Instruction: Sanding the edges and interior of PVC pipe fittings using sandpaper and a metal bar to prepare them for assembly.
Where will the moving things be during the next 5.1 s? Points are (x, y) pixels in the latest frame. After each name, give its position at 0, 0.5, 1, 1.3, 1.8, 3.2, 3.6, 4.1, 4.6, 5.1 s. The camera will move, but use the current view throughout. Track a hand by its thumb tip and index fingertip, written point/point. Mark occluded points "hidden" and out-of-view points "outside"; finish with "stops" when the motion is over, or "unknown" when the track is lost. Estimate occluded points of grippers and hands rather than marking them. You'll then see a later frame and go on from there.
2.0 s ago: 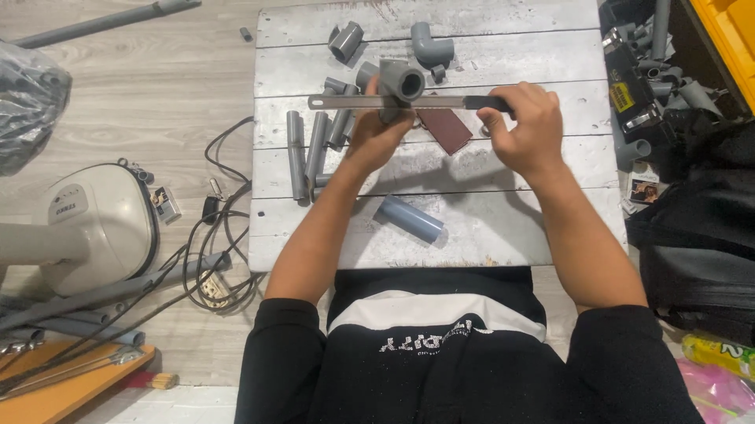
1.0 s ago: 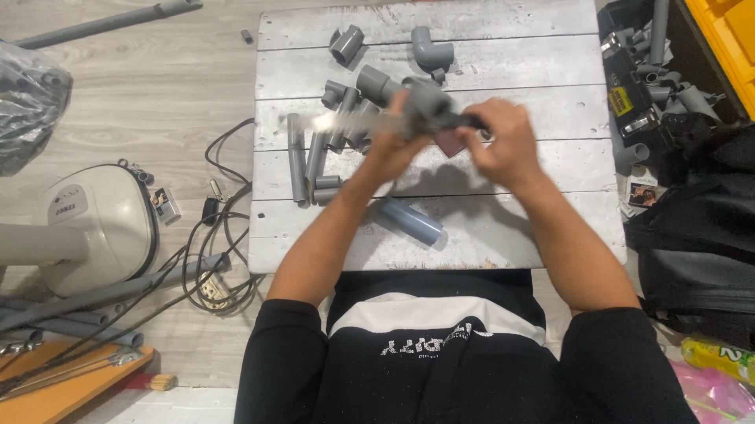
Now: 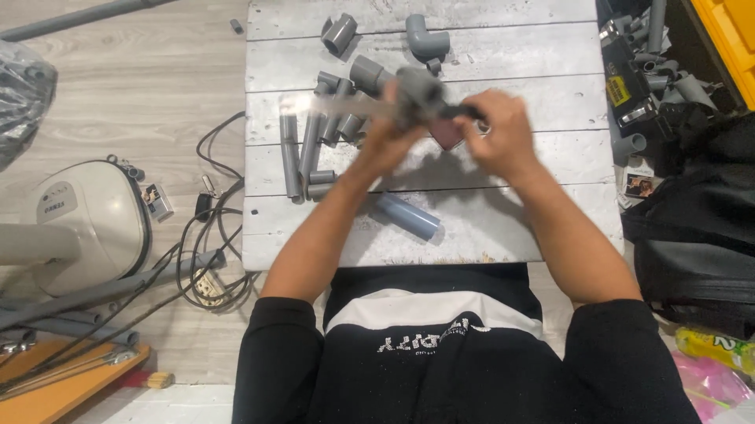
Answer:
gray PVC tee fitting: (415, 95) (434, 101) (383, 77) (381, 76) (391, 72) (383, 76) (402, 87) (426, 102) (385, 83) (382, 79)
hacksaw blade with black taped handle: (380, 107) (368, 118) (403, 95) (403, 93) (426, 46) (397, 96) (386, 102) (375, 116) (401, 98) (402, 94)
left hand: (429, 121)/(420, 86) (444, 134)/(426, 82) (408, 105)/(403, 88) (406, 105)/(399, 126) (408, 102)/(397, 73) (404, 110)/(396, 70) (419, 123)/(394, 69) (436, 125)/(434, 89) (411, 121)/(406, 78) (406, 110)/(400, 114)
right hand: (455, 118)/(460, 113) (434, 129)/(450, 120) (466, 102)/(479, 101) (464, 104)/(480, 100) (487, 98)/(474, 97) (468, 108)/(477, 96) (464, 114)/(471, 99) (455, 122)/(458, 108) (477, 105)/(475, 92) (478, 101)/(479, 88)

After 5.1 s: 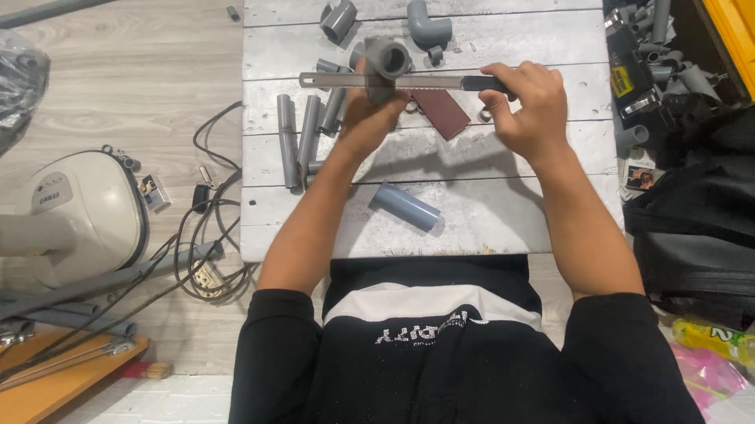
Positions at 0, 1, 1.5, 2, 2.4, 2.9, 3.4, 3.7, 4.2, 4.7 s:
gray PVC tee fitting: (383, 66) (381, 64) (383, 65) (403, 73) (406, 68) (391, 58) (432, 85) (418, 79) (423, 82) (429, 84)
hacksaw blade with black taped handle: (403, 81) (400, 80) (401, 82) (387, 90) (390, 90) (401, 75) (387, 98) (393, 92) (387, 91) (386, 95)
left hand: (408, 98)/(402, 102) (410, 96)/(390, 54) (411, 100)/(389, 55) (422, 108)/(405, 59) (426, 97)/(385, 56) (413, 103)/(398, 85) (437, 118)/(439, 81) (433, 115)/(423, 72) (435, 117)/(432, 90) (444, 114)/(441, 79)
right hand: (482, 89)/(482, 75) (474, 94)/(475, 81) (473, 95)/(476, 81) (464, 103)/(470, 85) (467, 105)/(478, 98) (477, 98)/(492, 96) (469, 114)/(495, 114) (472, 109)/(493, 111) (464, 108)/(482, 111) (463, 108)/(482, 113)

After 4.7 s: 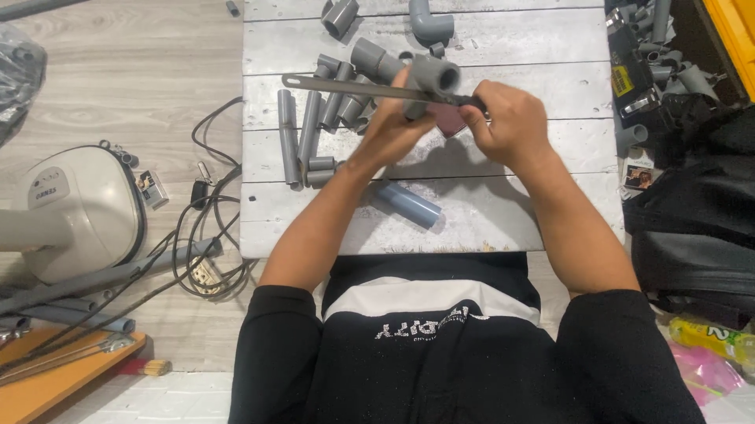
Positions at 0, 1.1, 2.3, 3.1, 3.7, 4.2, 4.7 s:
gray PVC tee fitting: (429, 81) (430, 81) (429, 82) (429, 76) (419, 69) (400, 61) (394, 57)
hacksaw blade with black taped handle: (386, 92) (388, 91) (390, 93) (385, 85) (393, 84) (398, 78) (402, 76)
left hand: (444, 111)/(441, 77) (447, 110)/(439, 71) (445, 117)/(439, 74) (439, 89)/(430, 75) (437, 106)/(430, 64) (414, 100)/(412, 112) (411, 90)/(406, 67)

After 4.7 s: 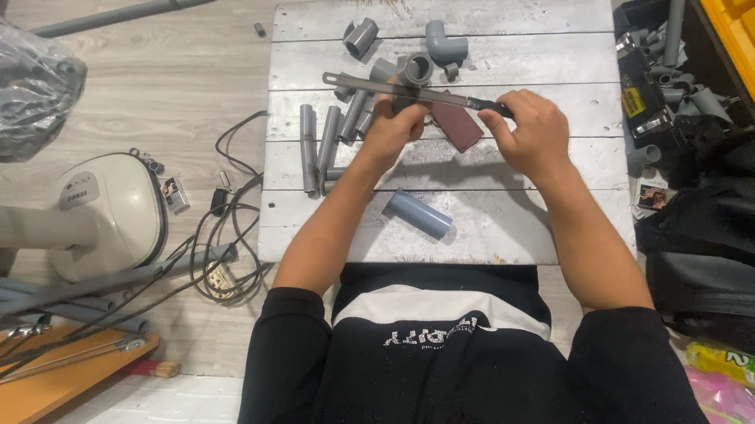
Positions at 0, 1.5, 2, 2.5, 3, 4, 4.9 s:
gray PVC tee fitting: (412, 75) (412, 79) (436, 96) (432, 83) (430, 80) (420, 80) (415, 74)
hacksaw blade with black taped handle: (419, 93) (421, 99) (402, 108) (405, 87) (405, 84) (412, 93) (475, 47)
left hand: (427, 106)/(423, 85) (435, 111)/(419, 70) (451, 125)/(447, 99) (444, 110)/(426, 74) (444, 106)/(427, 78) (431, 113)/(421, 73) (403, 81)/(442, 78)
right hand: (483, 110)/(498, 114) (479, 112)/(501, 115) (473, 125)/(489, 128) (475, 118)/(490, 128) (474, 119)/(488, 128) (482, 113)/(496, 120) (500, 104)/(495, 102)

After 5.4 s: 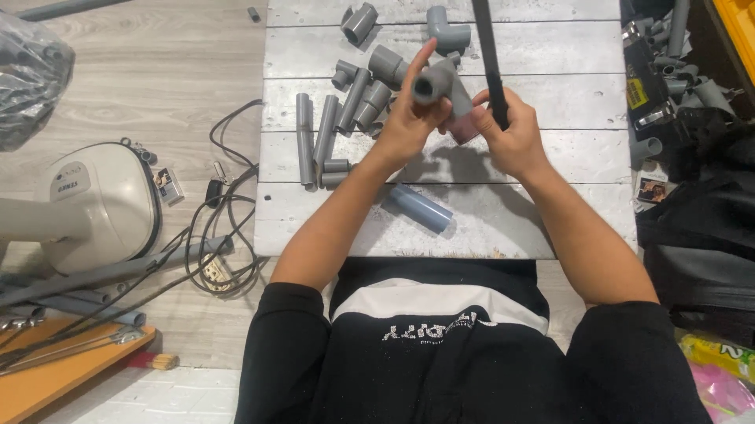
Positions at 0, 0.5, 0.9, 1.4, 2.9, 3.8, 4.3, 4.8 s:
gray PVC tee fitting: (445, 86) (466, 94) (432, 68) (417, 58) (412, 90) (416, 94) (423, 100) (427, 101)
hacksaw blade with black taped handle: (485, 33) (530, 25) (471, 43) (411, 65) (395, 104) (392, 110) (390, 116) (389, 119)
left hand: (449, 101)/(432, 42) (428, 81)/(455, 56) (406, 70)/(424, 52) (384, 55)/(409, 37) (399, 65)/(440, 90) (414, 85)/(430, 74) (424, 85)/(441, 110) (429, 87)/(445, 110)
right hand: (473, 107)/(477, 106) (498, 96)/(499, 94) (495, 101)/(487, 103) (488, 103)/(486, 106) (472, 119)/(482, 110) (471, 121)/(476, 108) (467, 125)/(471, 110) (468, 125)/(470, 111)

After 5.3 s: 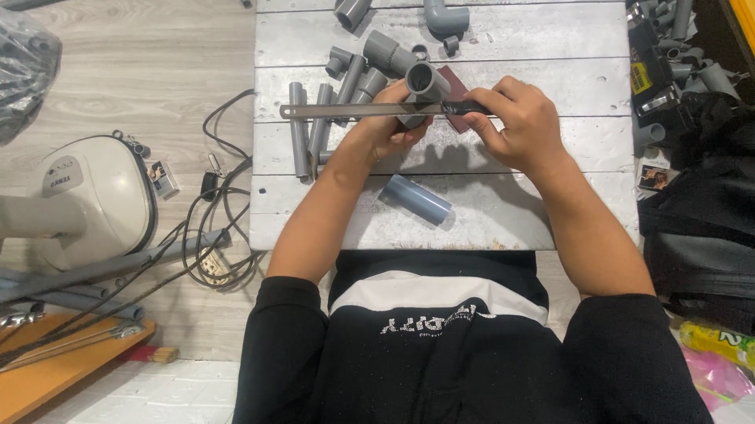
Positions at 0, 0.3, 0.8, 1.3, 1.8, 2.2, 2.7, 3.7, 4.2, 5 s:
gray PVC tee fitting: (425, 88) (425, 88) (421, 86) (418, 84) (425, 64) (429, 52) (424, 51) (423, 79) (419, 70) (414, 53)
hacksaw blade with black taped handle: (387, 110) (388, 110) (395, 104) (391, 91) (394, 63) (401, 46) (408, 54) (393, 92) (466, 22) (415, 42)
left hand: (429, 76)/(442, 99) (429, 82)/(458, 78) (426, 77)/(456, 83) (424, 64)/(448, 76) (399, 46)/(436, 68) (399, 54)/(416, 41) (396, 52)/(410, 33) (421, 59)/(445, 57) (395, 59)/(436, 47) (392, 50)/(393, 33)
right hand: (468, 112)/(467, 98) (468, 111)/(467, 98) (472, 107)/(474, 96) (473, 103)/(470, 98) (482, 93)/(479, 95) (485, 89)/(480, 93) (487, 87)/(486, 92) (470, 105)/(471, 96) (507, 79)/(490, 76) (487, 89)/(477, 77)

